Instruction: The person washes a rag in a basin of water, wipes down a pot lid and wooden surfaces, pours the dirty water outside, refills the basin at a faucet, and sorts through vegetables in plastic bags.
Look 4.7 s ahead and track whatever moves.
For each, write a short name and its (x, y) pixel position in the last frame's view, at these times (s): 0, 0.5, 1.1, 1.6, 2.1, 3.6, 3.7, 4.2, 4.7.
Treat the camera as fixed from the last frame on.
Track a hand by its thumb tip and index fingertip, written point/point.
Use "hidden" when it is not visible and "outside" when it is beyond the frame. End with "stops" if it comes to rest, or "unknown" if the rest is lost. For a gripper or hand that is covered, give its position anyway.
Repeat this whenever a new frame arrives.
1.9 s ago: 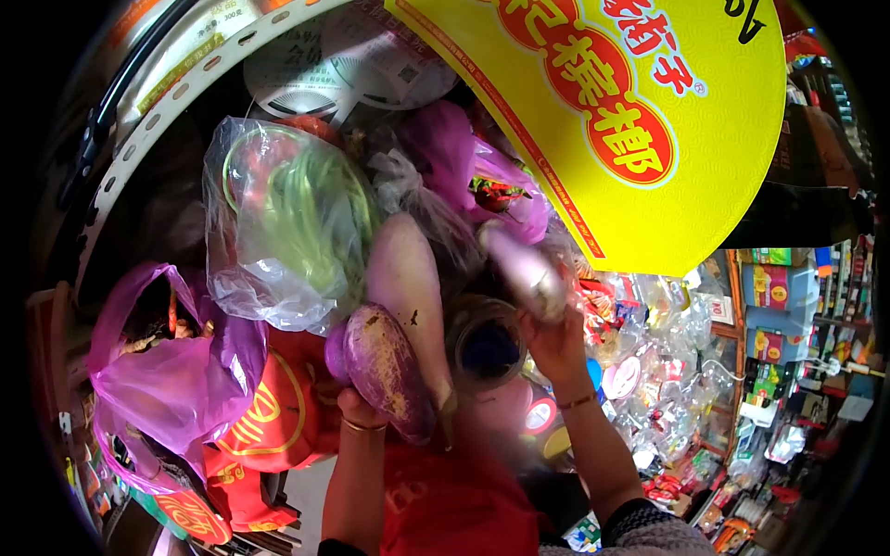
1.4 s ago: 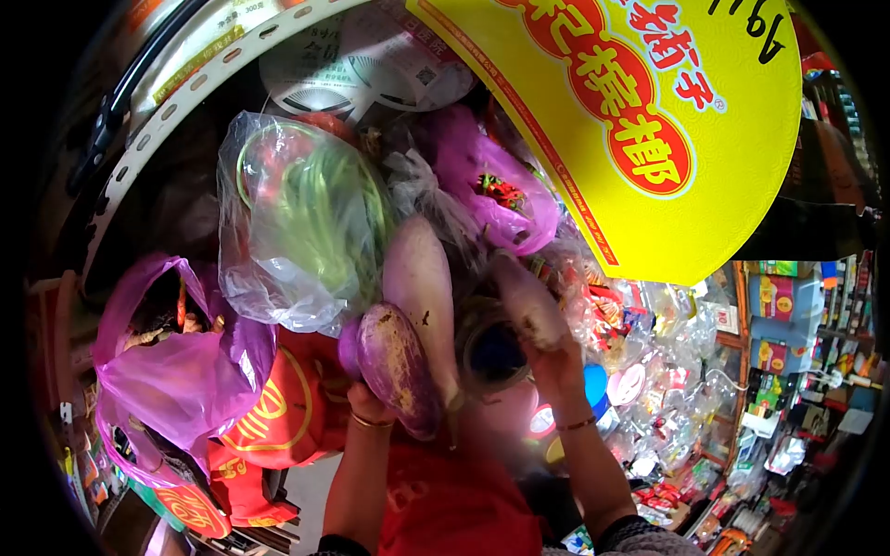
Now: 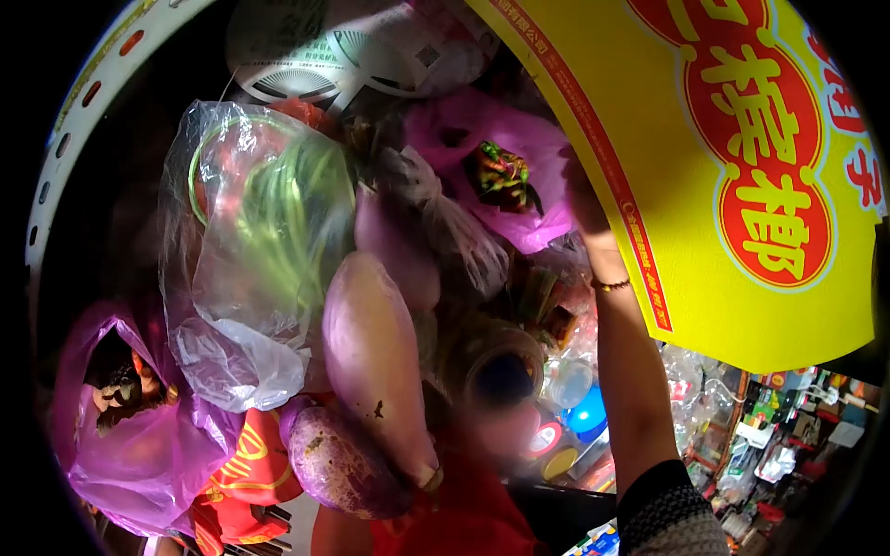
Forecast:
single pale purple eggplant: (398, 250) (398, 250) (379, 248) (548, 460) outside outside outside outside outside
right hand: (548, 186)/(557, 166) (566, 233)/(576, 205) (388, 296)/(411, 234) (581, 511)/(525, 462) unknown

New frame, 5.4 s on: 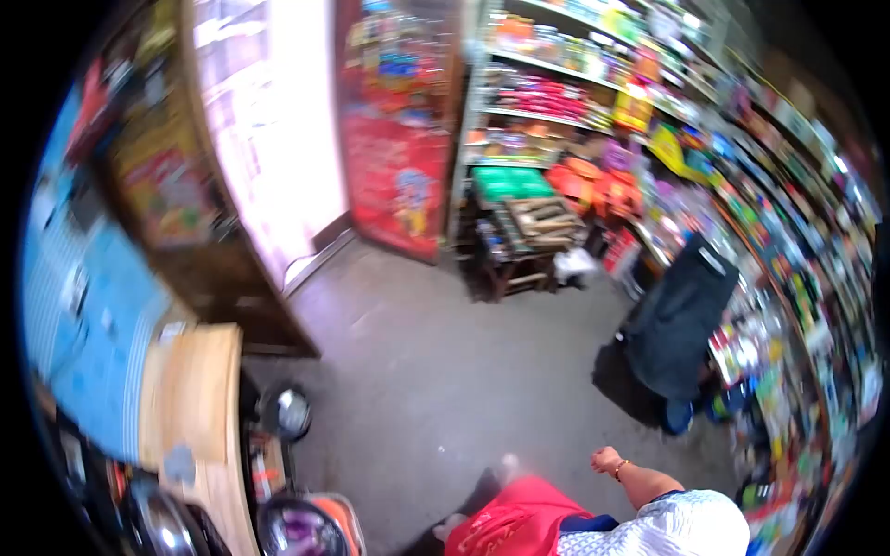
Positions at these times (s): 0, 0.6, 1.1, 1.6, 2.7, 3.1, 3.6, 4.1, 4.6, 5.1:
clear bag of green beans: (646, 170) (646, 170) (646, 170) (646, 170) (675, 168) (681, 187) (680, 175) stops
left hand: (381, 542)/(385, 539) (558, 345)/(557, 352) (575, 240)/(573, 242) (640, 188)/(638, 191) (658, 167)/(655, 165) (655, 171)/(654, 167) (659, 173)/(658, 172) stops
right hand: (590, 461)/(588, 466) (666, 376)/(662, 379) (670, 283)/(667, 286) (682, 202)/(682, 202) (683, 168)/(681, 168) (688, 187)/(690, 187) (658, 179)/(658, 180) stops

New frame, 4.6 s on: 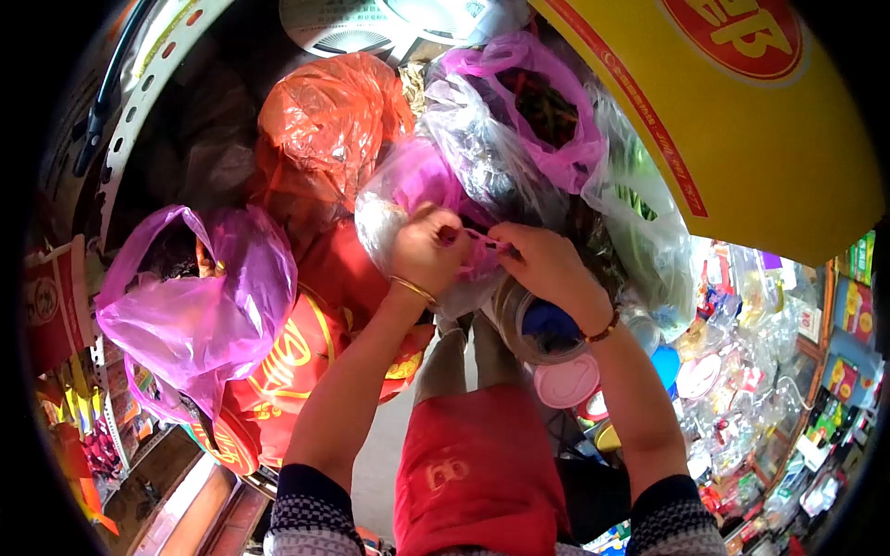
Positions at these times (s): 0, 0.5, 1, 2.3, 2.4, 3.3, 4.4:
purple bag of small red fruit: (424, 215) (431, 209) (428, 211) (433, 222) (433, 218) (449, 204) (425, 213)
left hand: (467, 243)/(463, 235) (457, 226)/(457, 215) (458, 247)/(460, 231) (437, 261)/(439, 255) (436, 253)/(442, 243) (360, 186)/(372, 193) (427, 260)/(424, 238)
right hand: (505, 256)/(501, 235) (485, 235)/(483, 222) (484, 239)/(483, 230) (508, 246)/(515, 237) (513, 242)/(517, 232) (517, 267)/(518, 261) (491, 239)/(475, 214)

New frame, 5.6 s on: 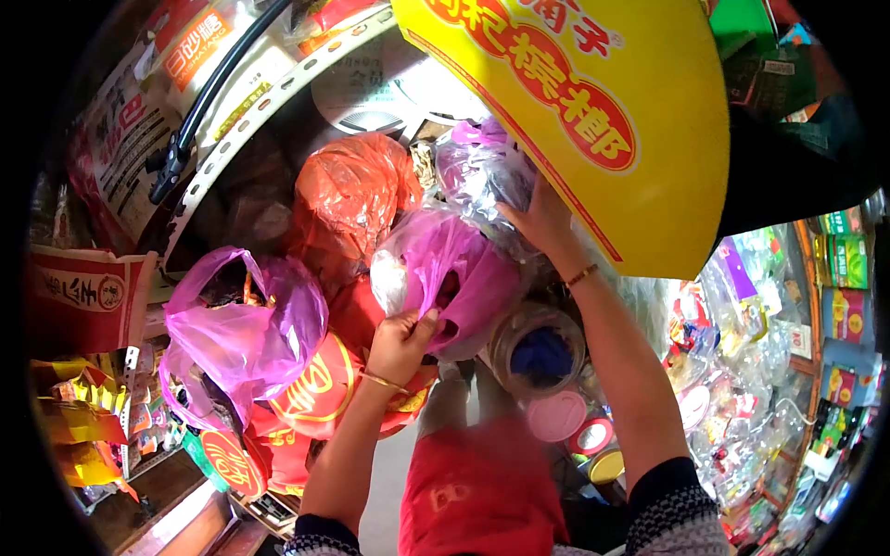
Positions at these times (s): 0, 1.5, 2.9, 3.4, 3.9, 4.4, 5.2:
purple bag of chili peppers: (483, 135) (507, 181) (680, 393) (717, 364) (709, 365) (750, 405) (775, 408)
purple bag of small red fruit: (445, 278) (446, 284) (490, 280) (486, 250) stops
knotted clear bag with dark contents: (491, 188) hidden (656, 197) stops
green chili pepper: hidden hidden hidden (582, 207) (615, 311) (694, 314) (726, 364)
left hand: (434, 315)/(436, 323) (417, 320)/(412, 310) (531, 277)/(535, 251) (572, 207)/(575, 198) (631, 338)/(616, 303) (695, 350)/(691, 350) (724, 397)/(722, 379)
right hand: (506, 205)/(529, 155) (554, 194)/(568, 170) (673, 408)/(675, 405) (691, 405)/(691, 401) (667, 423)/(670, 408) (739, 441)/(765, 418) (758, 451)/(764, 437)

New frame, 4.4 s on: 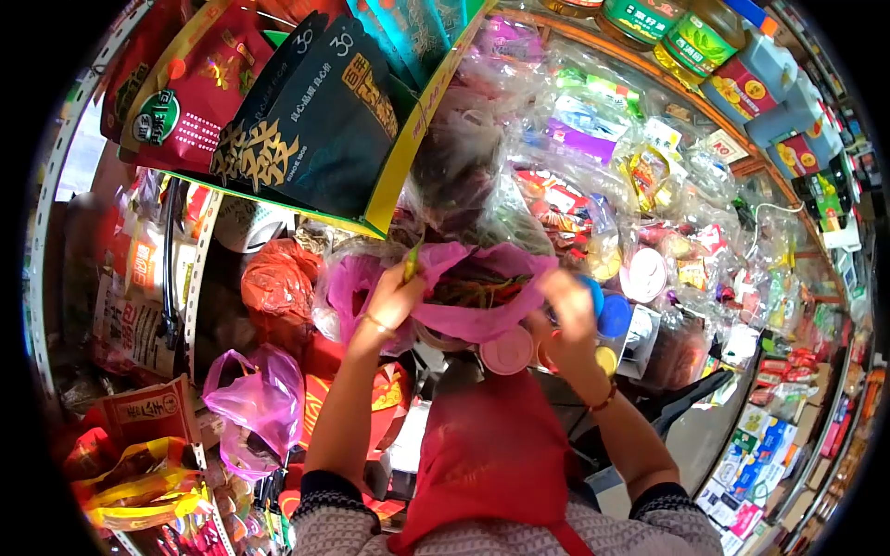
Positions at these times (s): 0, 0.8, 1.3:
purple bag of chili peppers: (480, 291) (575, 266) (610, 242)
green chili pepper: (410, 264) (484, 269) (499, 219)
left hand: (430, 281)/(432, 282) (504, 290)/(496, 278) (526, 233)/(522, 223)
right hand: (530, 316)/(543, 285) (643, 302)/(642, 287) (675, 272)/(682, 245)

